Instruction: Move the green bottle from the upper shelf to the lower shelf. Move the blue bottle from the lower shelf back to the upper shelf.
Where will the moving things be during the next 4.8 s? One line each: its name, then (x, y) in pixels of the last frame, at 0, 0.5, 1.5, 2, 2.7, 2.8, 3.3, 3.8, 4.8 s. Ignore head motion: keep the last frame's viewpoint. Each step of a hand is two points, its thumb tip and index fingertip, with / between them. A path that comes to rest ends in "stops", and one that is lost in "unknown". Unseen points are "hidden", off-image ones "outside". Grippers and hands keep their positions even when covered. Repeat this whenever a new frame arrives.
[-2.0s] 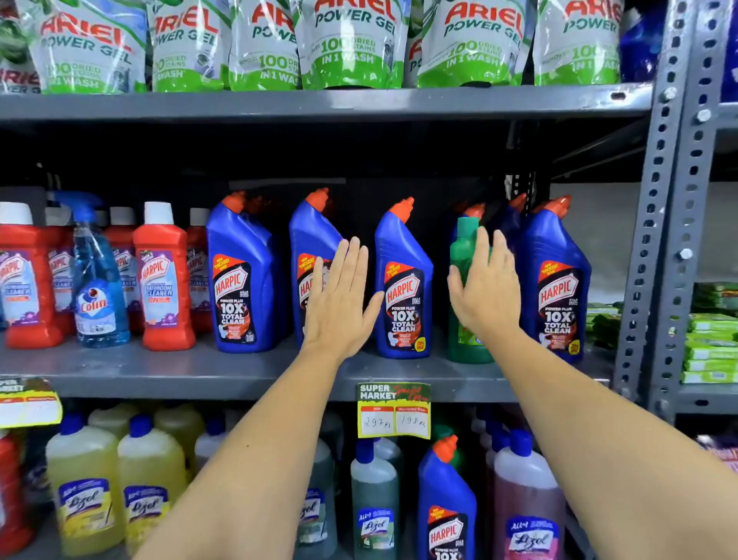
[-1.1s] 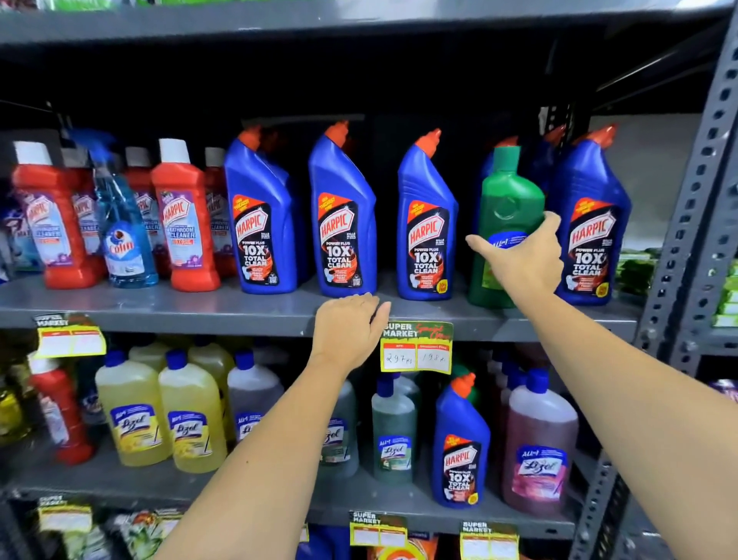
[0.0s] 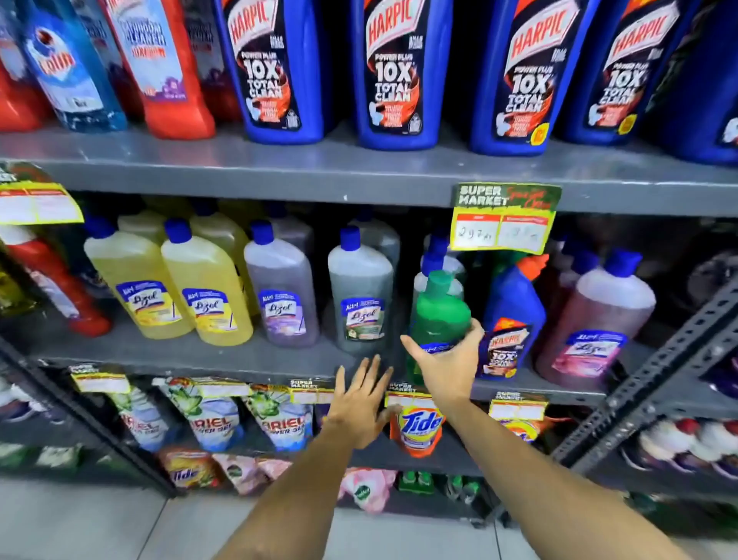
blue Harpic toilet cleaner bottle: (511, 320) (511, 320) (525, 327) (737, 237) (713, 3) (712, 5) (684, 7) (674, 10) (667, 46)
left hand: (401, 402)/(391, 361) (400, 400)/(386, 367) (404, 374)/(395, 331) (443, 189)/(419, 163) (442, 188)/(419, 165) (442, 187)/(420, 165) (444, 186)/(420, 165) (442, 187)/(419, 165) (436, 195)/(424, 151)
right hand: (403, 337)/(459, 316) (417, 336)/(466, 325) (484, 334)/(551, 331) (605, 286)/(712, 239) (626, 31)/outside (618, 62)/outside (583, 116)/(731, 30) (578, 113)/(723, 33) (653, 128)/outside

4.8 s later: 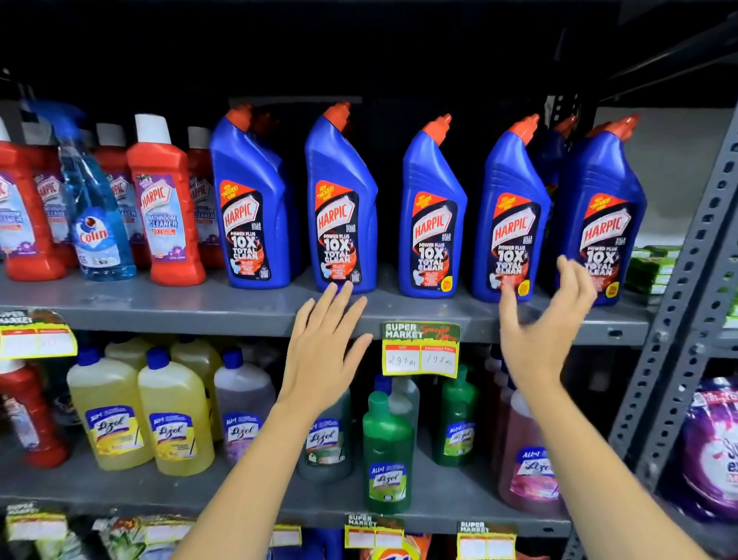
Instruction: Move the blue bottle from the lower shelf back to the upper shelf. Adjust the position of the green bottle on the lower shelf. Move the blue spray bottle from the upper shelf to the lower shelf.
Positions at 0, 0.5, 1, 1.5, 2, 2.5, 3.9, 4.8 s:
green Lizol bottle: (387, 454) (385, 445) (390, 435) (461, 438) (463, 436) (463, 435) hidden hidden
blue Colin spray bottle: (92, 202) (92, 202) (92, 202) (92, 202) (92, 202) (92, 202) (92, 202) (122, 198)
left hand: (366, 331)/(359, 298) (349, 460)/(339, 423) (358, 529)/(346, 486) (354, 539)/(342, 497) (355, 537)/(341, 502) (353, 540)/(333, 525) (49, 283)/(36, 243) outside/(16, 294)
right hand: (509, 285)/(563, 263) (361, 460)/(414, 416) (362, 456)/(417, 419) (429, 453)/(484, 426) (434, 454)/(482, 419) (434, 452)/(484, 418) (82, 221)/(91, 168) (64, 218)/(106, 200)

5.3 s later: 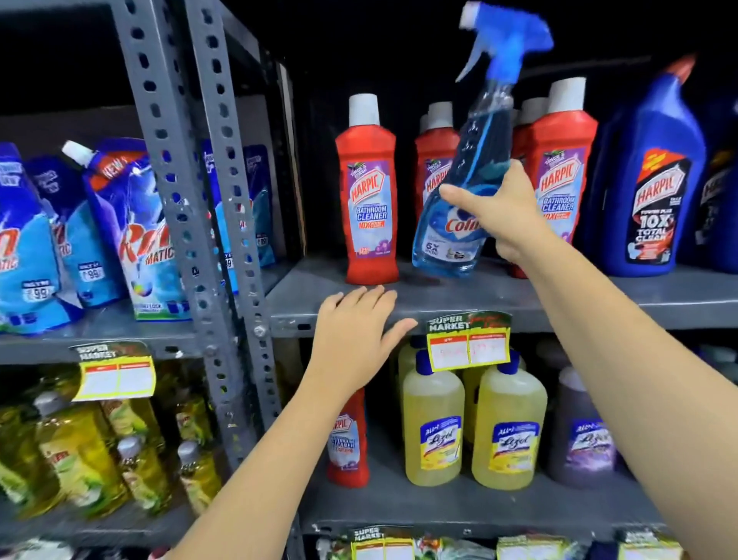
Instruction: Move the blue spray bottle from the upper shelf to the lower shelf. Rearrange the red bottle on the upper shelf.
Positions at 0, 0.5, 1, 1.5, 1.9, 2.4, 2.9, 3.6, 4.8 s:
blue Colin spray bottle: (475, 162) (477, 314) (422, 430) stops
red Harpic bathroom cleaner bottle: (346, 433) (346, 433) (346, 433) (346, 433) (346, 433) (344, 419) (350, 393) (463, 192) (452, 193)
left hand: (408, 319)/(387, 300) (378, 431)/(376, 392) (376, 539)/(367, 510) (375, 546)/(369, 504) (375, 545)/(369, 503) (373, 548)/(367, 504) (370, 503)/(368, 471) (402, 326)/(399, 301) (402, 326)/(399, 300)
right hand: (440, 190)/(478, 172) (428, 379)/(458, 327) (405, 466)/(428, 427) (406, 463)/(432, 432) (396, 463)/(418, 424) (330, 441)/(355, 410) (337, 426)/(349, 392) (452, 210)/(459, 189) (451, 267)/(456, 232)

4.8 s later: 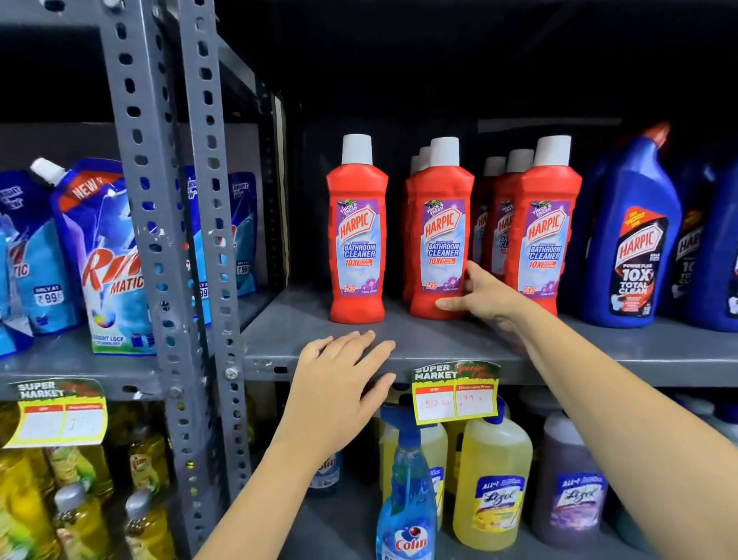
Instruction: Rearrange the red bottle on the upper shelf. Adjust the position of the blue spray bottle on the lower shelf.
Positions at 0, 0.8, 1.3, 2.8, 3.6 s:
blue Colin spray bottle: (407, 496) (407, 496) (407, 496) (321, 462) (321, 459)
red Harpic bathroom cleaner bottle: (441, 233) (440, 232) (444, 265) stops
left hand: (386, 373)/(384, 344) (383, 374)/(384, 340) (349, 529)/(343, 487) outside outside
right hand: (437, 309)/(443, 273) (435, 306)/(453, 265) (443, 460)/(446, 452) (321, 511)/(337, 478) (324, 513)/(336, 470)

